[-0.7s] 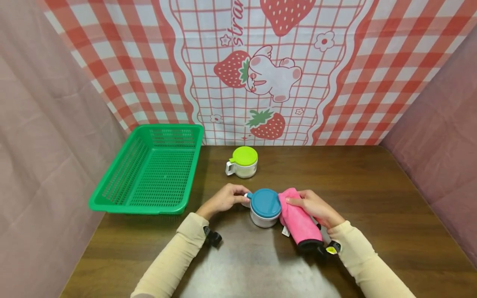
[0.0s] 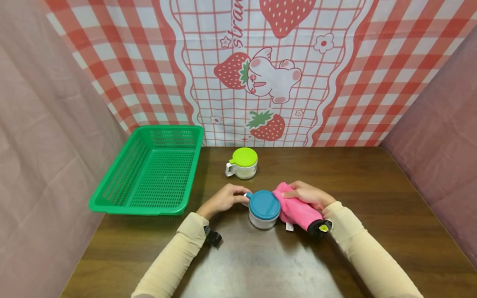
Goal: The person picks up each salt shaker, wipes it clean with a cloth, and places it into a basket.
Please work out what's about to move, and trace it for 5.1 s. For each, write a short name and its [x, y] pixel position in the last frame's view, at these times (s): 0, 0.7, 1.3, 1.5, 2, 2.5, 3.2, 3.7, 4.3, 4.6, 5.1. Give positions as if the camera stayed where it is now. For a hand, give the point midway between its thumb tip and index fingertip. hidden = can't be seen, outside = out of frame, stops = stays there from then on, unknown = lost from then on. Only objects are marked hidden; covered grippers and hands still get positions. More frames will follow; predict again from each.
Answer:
pink cloth: [297, 209] [292, 201] [284, 196] [281, 193] [276, 191] [277, 194] [288, 201] [292, 206] [292, 204] [294, 207] [296, 213]
right hand: [285, 197] [280, 194] [272, 190] [270, 190] [264, 191] [267, 193] [281, 195] [281, 197] [280, 192] [283, 194] [285, 195]

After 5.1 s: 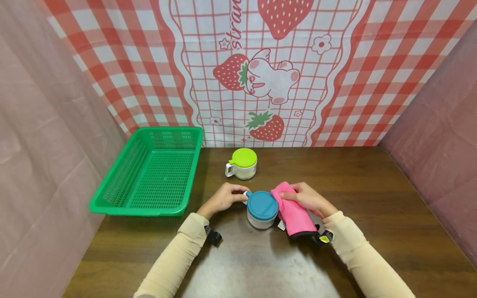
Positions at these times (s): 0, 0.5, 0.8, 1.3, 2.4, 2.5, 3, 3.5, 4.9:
pink cloth: [295, 213] [297, 222] [298, 227] [299, 227] [297, 223] [297, 221] [296, 215] [294, 212] [284, 197]
right hand: [284, 195] [288, 204] [289, 209] [290, 210] [290, 205] [290, 204] [284, 197] [282, 193] [269, 187]

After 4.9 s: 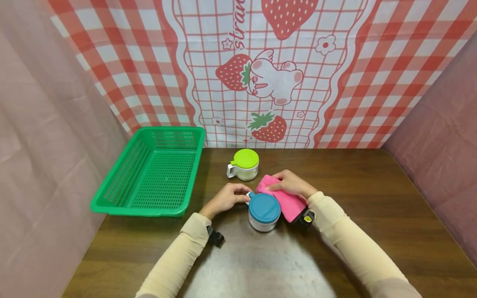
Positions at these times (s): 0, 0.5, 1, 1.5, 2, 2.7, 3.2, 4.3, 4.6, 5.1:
salt shaker with blue lid: [264, 213] [264, 213] [264, 213] [264, 213] [265, 212] [265, 212] [265, 212] [263, 199] stops
pink cloth: [285, 199] [284, 199] [282, 199] [280, 199] [286, 201] [290, 204] [293, 206] [292, 203] stops
right hand: [270, 188] [267, 190] [263, 192] [265, 195] [273, 195] [274, 194] [279, 193] [287, 184] stops

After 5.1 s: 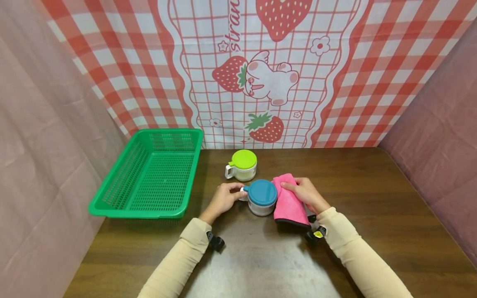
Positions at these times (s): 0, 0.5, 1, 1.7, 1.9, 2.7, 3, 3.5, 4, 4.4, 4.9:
pink cloth: [289, 202] [288, 206] [289, 207] [289, 207] [288, 207] [289, 207] [288, 207] [287, 209] [286, 211] stops

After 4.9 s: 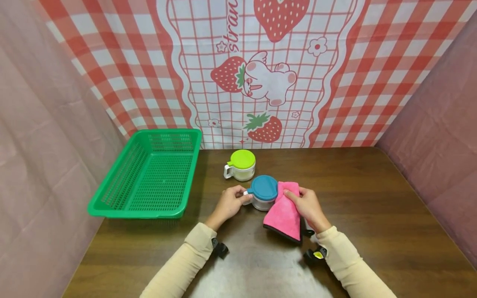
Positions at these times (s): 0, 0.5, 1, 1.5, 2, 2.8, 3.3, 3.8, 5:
pink cloth: [284, 213] [285, 213] [282, 215] [277, 223] [274, 232] [289, 232] [298, 218] [306, 204] [304, 189]
right hand: [289, 190] [290, 189] [289, 192] [284, 200] [276, 207] [282, 210] [291, 198] [300, 185] [292, 177]

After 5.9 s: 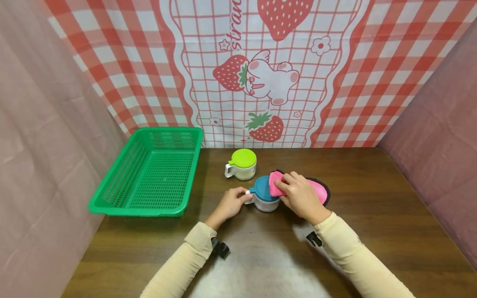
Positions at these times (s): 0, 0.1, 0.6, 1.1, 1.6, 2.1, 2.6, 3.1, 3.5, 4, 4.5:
pink cloth: [300, 190] [301, 190] [299, 192] [295, 192] [288, 190] [286, 186] [286, 182] [288, 181] [291, 182] [298, 186] [302, 191]
right hand: [281, 188] [281, 190] [279, 193] [273, 193] [266, 191] [263, 185] [264, 176] [268, 173] [271, 172] [278, 174] [282, 180]

